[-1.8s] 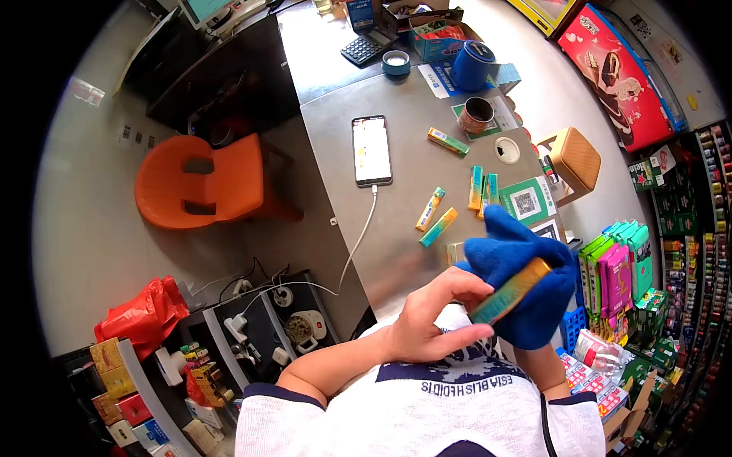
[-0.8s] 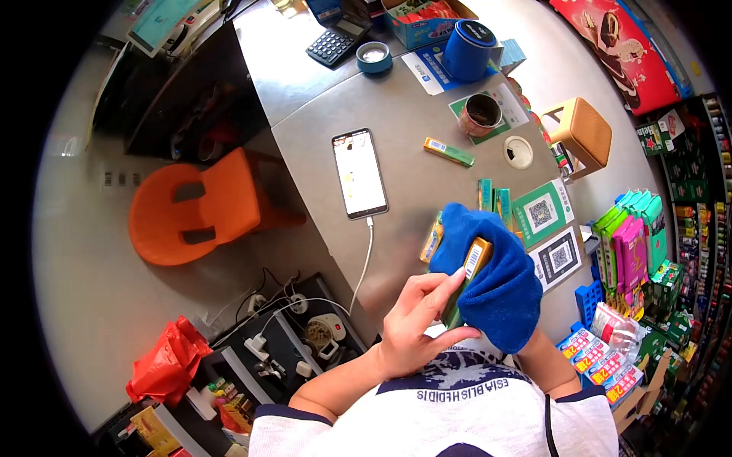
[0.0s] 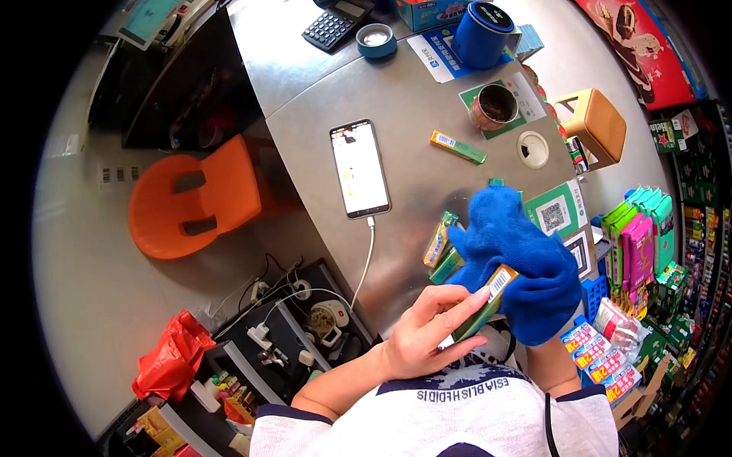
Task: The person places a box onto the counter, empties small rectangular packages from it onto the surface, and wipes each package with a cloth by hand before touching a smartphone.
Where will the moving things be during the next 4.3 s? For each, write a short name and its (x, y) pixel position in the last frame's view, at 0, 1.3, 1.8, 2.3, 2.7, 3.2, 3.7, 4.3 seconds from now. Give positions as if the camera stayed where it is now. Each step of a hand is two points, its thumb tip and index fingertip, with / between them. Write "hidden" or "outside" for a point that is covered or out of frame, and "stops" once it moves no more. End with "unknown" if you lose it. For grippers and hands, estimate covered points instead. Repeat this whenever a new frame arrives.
blue cleaning cloth: (520, 260) (543, 331) (544, 408) (545, 433) (535, 430) (521, 423) (514, 409) (498, 389)
orange and teal candy pack: (483, 304) (504, 371) (501, 429) (503, 449) (523, 425) (535, 440) (527, 431) (515, 406)
left hand: (481, 340)/(485, 290) (469, 387)/(488, 360) (470, 432)/(492, 420) (472, 448)/(493, 432) (491, 447)/(505, 429) (336, 246)/(343, 235) (340, 217)/(338, 190) (342, 223)/(329, 196)
right hand: (491, 283)/(503, 243) (495, 361)/(488, 321) (497, 418)/(508, 399) (512, 438)/(521, 413) (512, 434)/(507, 401) (545, 428)/(517, 393) (549, 406)/(522, 380) (496, 380)/(518, 345)

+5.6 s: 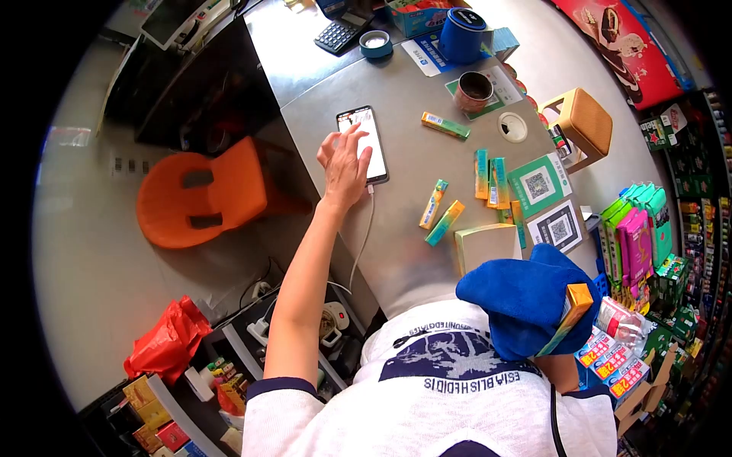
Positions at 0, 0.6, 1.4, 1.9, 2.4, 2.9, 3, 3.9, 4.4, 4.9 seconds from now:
blue cleaning cloth: (524, 297) (538, 304) (551, 336) (577, 320) (566, 355) (572, 335) (574, 343) (553, 344) (553, 350) (550, 341)
orange and teal candy pack: (566, 319) (552, 329) (535, 322) (541, 335) (548, 348) (540, 351) (541, 358) (519, 342) (524, 342) (524, 333)
left hand: (368, 150)/(363, 135) (452, 264)/(453, 257) (511, 366)/(509, 331) (514, 377)/(526, 350) (518, 380)/(535, 347) (517, 393)/(536, 358) (519, 395)/(537, 360) (494, 385)/(511, 328) (509, 382)/(514, 324) (502, 370)/(520, 339)
right hand: (551, 299)/(529, 270) (587, 293)/(542, 270) (518, 336)/(548, 281) (561, 304)/(570, 275) (532, 352)/(559, 303) (562, 334)/(553, 285) (573, 342)/(558, 293) (512, 340)/(538, 297) (514, 334)/(543, 297) (522, 336)/(530, 305)

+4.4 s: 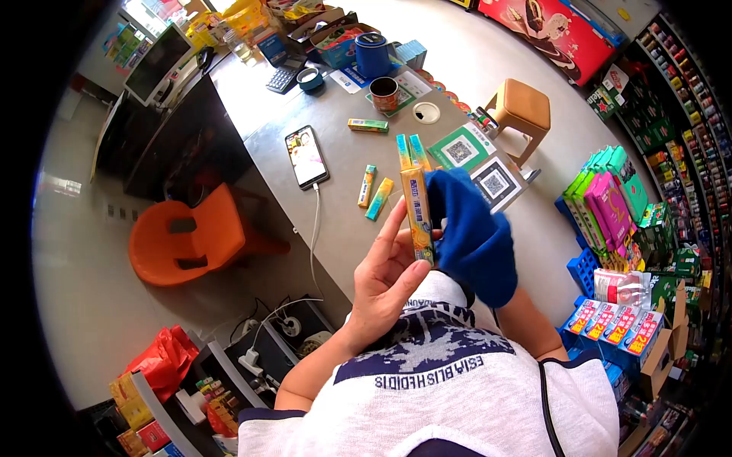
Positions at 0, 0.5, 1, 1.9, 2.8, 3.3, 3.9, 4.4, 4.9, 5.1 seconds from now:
blue cleaning cloth: (472, 236) (469, 232) (472, 227) (540, 216) (548, 223) (516, 161) (556, 146) (591, 205) (527, 139) (457, 107)
orange and teal candy pack: (417, 215) (433, 225) (430, 237) (366, 231) (380, 177) (377, 186) (376, 182) (396, 144) (419, 101) (381, 129)
orange and teal candy pack: (379, 199) (379, 199) (379, 199) (379, 199) (378, 172) (380, 198) (379, 195) (397, 154) (418, 108) (378, 122)
orange and teal candy pack: (366, 185) (366, 185) (366, 185) (366, 185) (366, 185) (365, 180) (364, 175) (383, 140) (406, 101) (372, 120)
left hand: (425, 265)/(402, 202) (433, 278)/(420, 220) (433, 283)/(416, 226) (371, 251)/(363, 228) (394, 176)/(394, 177) (384, 204)/(373, 175) (382, 198)/(375, 165) (462, 151)/(481, 134) (425, 114)/(418, 84) (389, 133)/(376, 101)
right hand: (421, 227)/(432, 184) (431, 229)/(429, 200) (428, 226)/(423, 197) (532, 199)/(520, 178) (509, 218)/(516, 192) (503, 140)/(492, 131) (518, 145)/(524, 126) (559, 206)/(564, 199) (510, 115)/(507, 109) (439, 99)/(431, 94)

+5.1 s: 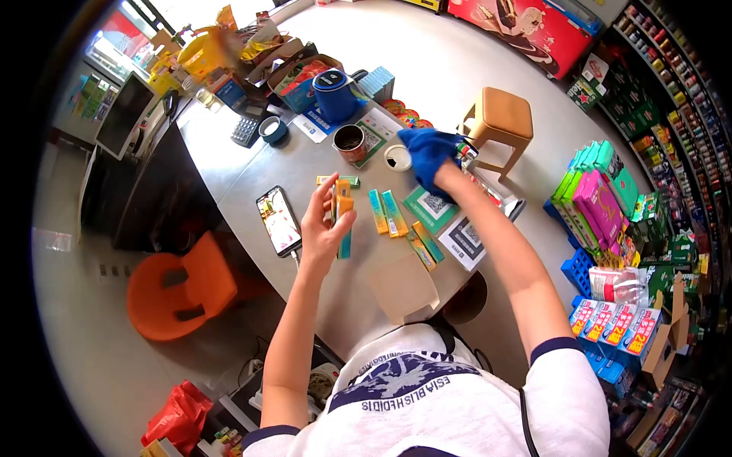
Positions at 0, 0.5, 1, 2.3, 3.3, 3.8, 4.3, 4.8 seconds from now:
blue cleaning cloth: (430, 155) (422, 184) (471, 223) (495, 334) (455, 269) (331, 203) (339, 238) (336, 270)
orange and teal candy pack: (344, 217) (346, 238) (391, 209) hidden (440, 203) stops
orange and teal candy pack: (343, 197) (344, 218) (393, 190) hidden (443, 190) stops
orange and teal candy pack: (335, 201) (337, 223) (381, 195) hidden (436, 184) stops
open cardboard candy display box: (403, 288) (403, 288) (403, 288) (403, 288) (374, 299) (320, 341) (314, 342) (306, 378)
left hand: (355, 213)/(337, 174) (357, 234)/(338, 197) (403, 204)/(391, 167) (457, 208)/(469, 182) (343, 290)/(349, 277) (290, 342)/(291, 329) (284, 342)/(285, 330) (278, 378)/(277, 369)
right hand: (409, 149)/(400, 143) (427, 204)/(410, 193) (471, 243)/(464, 238) (499, 320)/(494, 317) (487, 262)/(459, 234) (341, 206)/(329, 196) (355, 239)/(340, 241) (350, 275)/(334, 277)

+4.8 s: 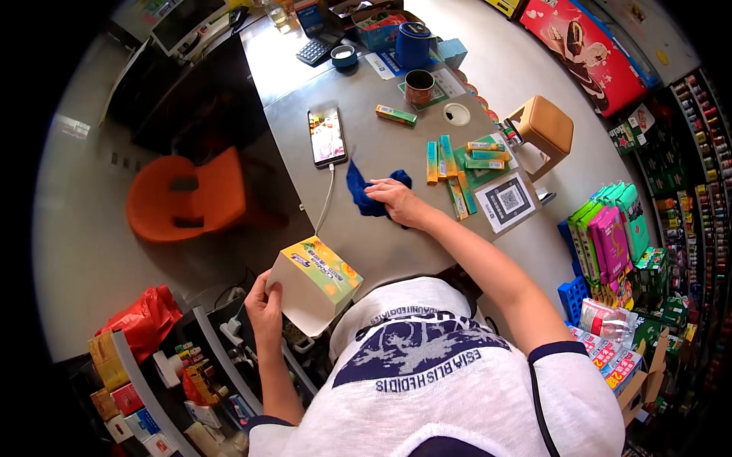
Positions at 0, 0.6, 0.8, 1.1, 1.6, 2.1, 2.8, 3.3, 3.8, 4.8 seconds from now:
blue cleaning cloth: (372, 192) (457, 275) (507, 297) (439, 267) (416, 205) (447, 227) (500, 272) (502, 267) (539, 273) (536, 250)
open cardboard candy display box: (313, 284) (337, 288) (340, 286) (309, 289) (321, 294) (381, 268) (455, 237) (471, 244) stops
green and orange candy pack: (447, 155) (447, 155) (447, 155) (447, 155) (447, 155) (447, 155) (447, 155) (449, 151) (479, 175) (503, 250)
left hand: (278, 281)/(281, 271) (298, 277)/(303, 268) (300, 271)/(305, 261) (270, 279)/(273, 271) (281, 285)/(284, 276) (327, 248)/(332, 238) (402, 212)/(406, 202) (463, 161)/(442, 143) (480, 183)/(479, 170) (492, 283)/(505, 244)
right hand: (384, 201)/(368, 198) (479, 280)/(471, 282) (509, 283)/(499, 281) (446, 263)/(442, 256) (404, 221)/(400, 200) (435, 237)/(442, 212) (516, 267)/(509, 272) (539, 265)/(525, 247) (524, 263)/(530, 257) (539, 231)/(530, 217)

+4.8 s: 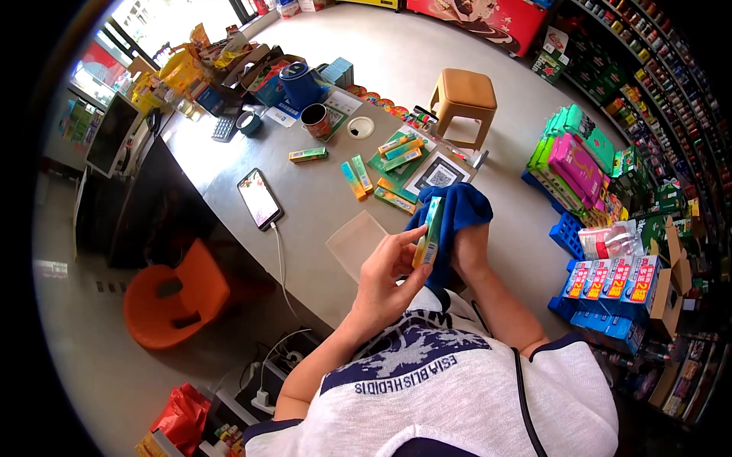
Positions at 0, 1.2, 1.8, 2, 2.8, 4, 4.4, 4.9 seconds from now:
blue cleaning cloth: (455, 217) (457, 231) (465, 231) (448, 243) (466, 231) (445, 237) stops
green and orange candy pack: (429, 232) (429, 239) (435, 251) (425, 242) (430, 256) (412, 250) (400, 246) (397, 242)
left hand: (426, 267)/(420, 227) (419, 266)/(428, 239) (426, 274)/(428, 240) (420, 265)/(414, 227) (418, 270)/(430, 248) (400, 247)/(411, 235) (399, 253)/(401, 232) (396, 262)/(394, 239)
right hand: (447, 199)/(437, 190) (426, 235)/(435, 198) (459, 213)/(442, 201) (416, 251)/(427, 204) (451, 216)/(439, 209) (419, 245)/(427, 214) (435, 222)/(423, 213) (414, 254)/(424, 217)

